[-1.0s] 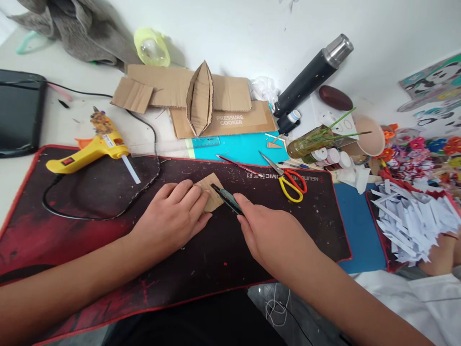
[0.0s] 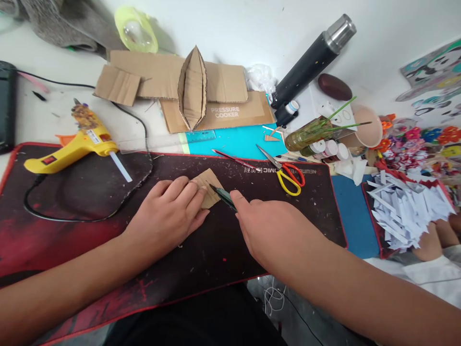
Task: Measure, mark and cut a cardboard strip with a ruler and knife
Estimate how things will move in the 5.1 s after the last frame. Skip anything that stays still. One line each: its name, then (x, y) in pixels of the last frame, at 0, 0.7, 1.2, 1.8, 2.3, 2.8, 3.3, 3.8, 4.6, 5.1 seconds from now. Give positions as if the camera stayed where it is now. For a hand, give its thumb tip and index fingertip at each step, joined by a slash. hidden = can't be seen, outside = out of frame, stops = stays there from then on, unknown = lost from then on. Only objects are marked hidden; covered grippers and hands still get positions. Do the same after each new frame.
small rectangular cardboard strip: (206, 187) (208, 186) (208, 187) (202, 177) (188, 217) (203, 215) (210, 178) (208, 180) stops
dark green utility knife: (226, 198) (229, 202) (230, 204) (246, 195) (246, 190) (232, 177) (255, 173) (257, 175) (258, 175) (253, 176)
left hand: (206, 206)/(204, 190) (205, 207)/(204, 191) (206, 208)/(205, 192) (189, 186)/(191, 181) (195, 175)/(191, 187) (210, 194)/(211, 188) (198, 197)/(219, 186) (204, 211)/(210, 183) (201, 207)/(202, 178) (203, 208)/(205, 180)
right hand: (246, 220)/(232, 193) (248, 223)/(235, 199) (251, 227)/(237, 202) (252, 207)/(242, 192) (248, 200)/(240, 186) (234, 188)/(227, 178) (253, 183)/(249, 176) (259, 184)/(252, 180) (261, 183)/(253, 184) (257, 184)/(250, 181)

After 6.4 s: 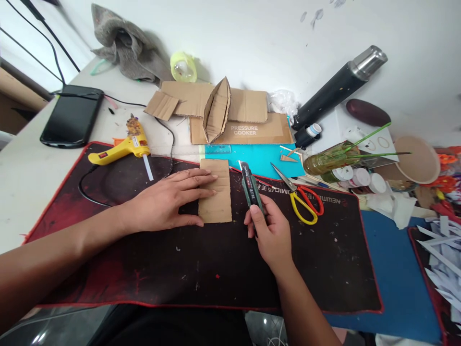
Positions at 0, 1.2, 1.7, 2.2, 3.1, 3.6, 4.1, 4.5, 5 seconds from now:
dark green utility knife: (252, 194) (273, 182) stops
red pencil: (237, 171) (257, 181) (269, 172) (248, 183) (268, 183) (252, 219) (246, 232) (246, 247) (281, 227)
clear plastic ruler: (198, 150) (198, 150) (198, 150) (191, 144) (225, 230) (242, 206) (232, 222) (235, 232) (210, 206)
left hand: (204, 222)/(217, 195) (138, 148)/(146, 145) (173, 157)/(180, 148) (181, 146)/(180, 142) (207, 215)/(226, 214) (217, 200)/(219, 202) (215, 239)/(199, 256) (212, 251)/(206, 266) (189, 214)/(183, 218)
right hand: (252, 204)/(248, 198) (271, 186)/(270, 183) (276, 185)/(278, 188) (254, 199)/(255, 198) (275, 200)/(273, 196) (270, 212)/(266, 210) (258, 219)/(246, 217) (232, 236)/(213, 237) (272, 212)/(257, 206)

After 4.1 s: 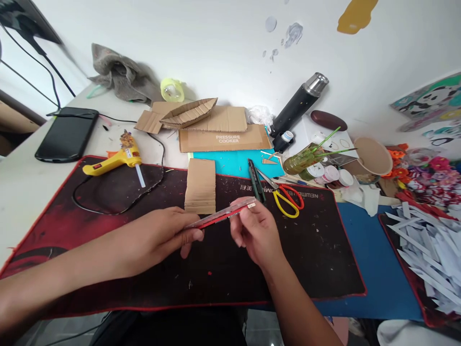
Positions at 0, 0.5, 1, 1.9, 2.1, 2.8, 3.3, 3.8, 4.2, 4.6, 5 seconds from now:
red pencil: (227, 215) (230, 227) (257, 209) (247, 218) (249, 216) (248, 214) (249, 212) (250, 213) (250, 214) (249, 216) (254, 217)
clear plastic ruler: (218, 215) (221, 224) (199, 205) (191, 235) (196, 230) (196, 229) (197, 228) (197, 229) (197, 229) (192, 232) (197, 217)
left hand: (203, 230)/(190, 250) (201, 241)/(197, 259) (180, 213)/(174, 219) (180, 209)/(199, 194) (190, 207)/(205, 197) (200, 206)/(204, 194) (201, 206)/(203, 196) (199, 205)/(202, 195) (199, 205)/(201, 196) (191, 199)/(199, 198) (191, 196)/(195, 194)
right hand: (238, 207)/(230, 209) (217, 223)/(202, 230) (251, 202)/(239, 200) (232, 210)/(228, 210) (238, 209)/(232, 208) (237, 208)/(233, 205) (237, 208)/(234, 202) (239, 206)/(234, 204) (239, 206)/(234, 204) (235, 210)/(232, 210) (240, 210)/(237, 212)

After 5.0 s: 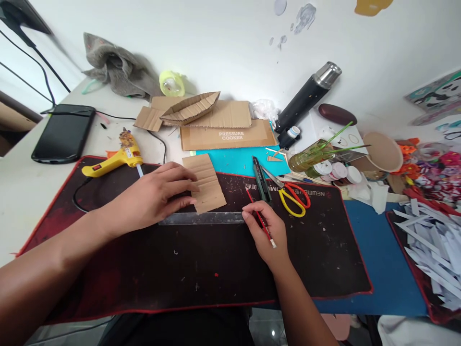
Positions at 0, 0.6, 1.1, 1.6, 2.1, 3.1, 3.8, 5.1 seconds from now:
red pencil: (261, 218) (271, 214) (257, 202) (241, 218) (241, 210) (242, 200) stops
clear plastic ruler: (202, 218) (215, 212) (212, 207) (204, 218) (206, 212) (206, 200) (207, 200) (215, 199)
left hand: (195, 198)/(199, 195) (189, 216)/(184, 226) (198, 211)/(205, 204) (183, 214)/(191, 211) (176, 216)/(192, 216) (178, 219)/(195, 206) (178, 220)/(193, 207) (175, 224)/(193, 208)
right hand: (246, 212)/(243, 213) (258, 207)/(251, 206) (243, 198)/(239, 196) (220, 225)/(222, 213) (222, 213)/(221, 208) (228, 201)/(225, 196) stops

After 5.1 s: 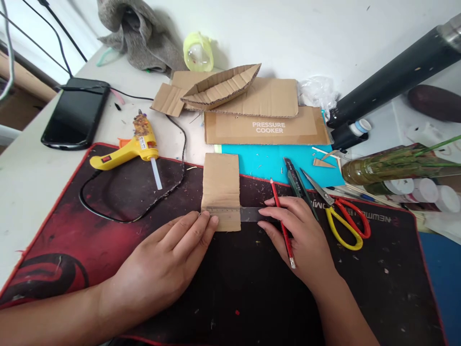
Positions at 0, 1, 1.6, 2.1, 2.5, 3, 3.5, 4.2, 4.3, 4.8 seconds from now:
left hand: (191, 244)/(215, 223) (190, 252)/(211, 235) (191, 254)/(211, 238) (196, 254)/(211, 233) (194, 257)/(210, 240) (197, 253)/(211, 234) (188, 252)/(205, 240) (190, 254)/(208, 239) (192, 253)/(208, 237) (194, 251)/(211, 230)

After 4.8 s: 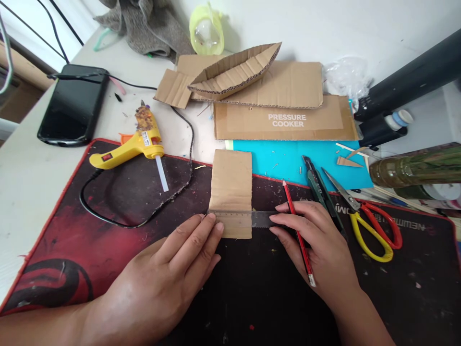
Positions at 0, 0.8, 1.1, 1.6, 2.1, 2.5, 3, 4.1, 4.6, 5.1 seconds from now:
red pencil: (299, 234) (314, 239) (339, 255) (286, 219) (281, 226) (279, 224) (275, 225) (272, 228) (274, 222) (273, 224)
clear plastic ruler: (256, 219) (259, 220) (259, 220) (248, 220) (247, 222) stops
left hand: (205, 260)/(222, 237) (209, 256)/(223, 231) (207, 256)/(223, 231) (207, 254)/(220, 231) stops
right hand: (276, 224)/(271, 220) (289, 224)/(281, 220) (301, 231)/(281, 213) (269, 195)/(244, 215) (258, 204)/(236, 218) (250, 199)/(235, 225) (246, 200)/(234, 228) stops

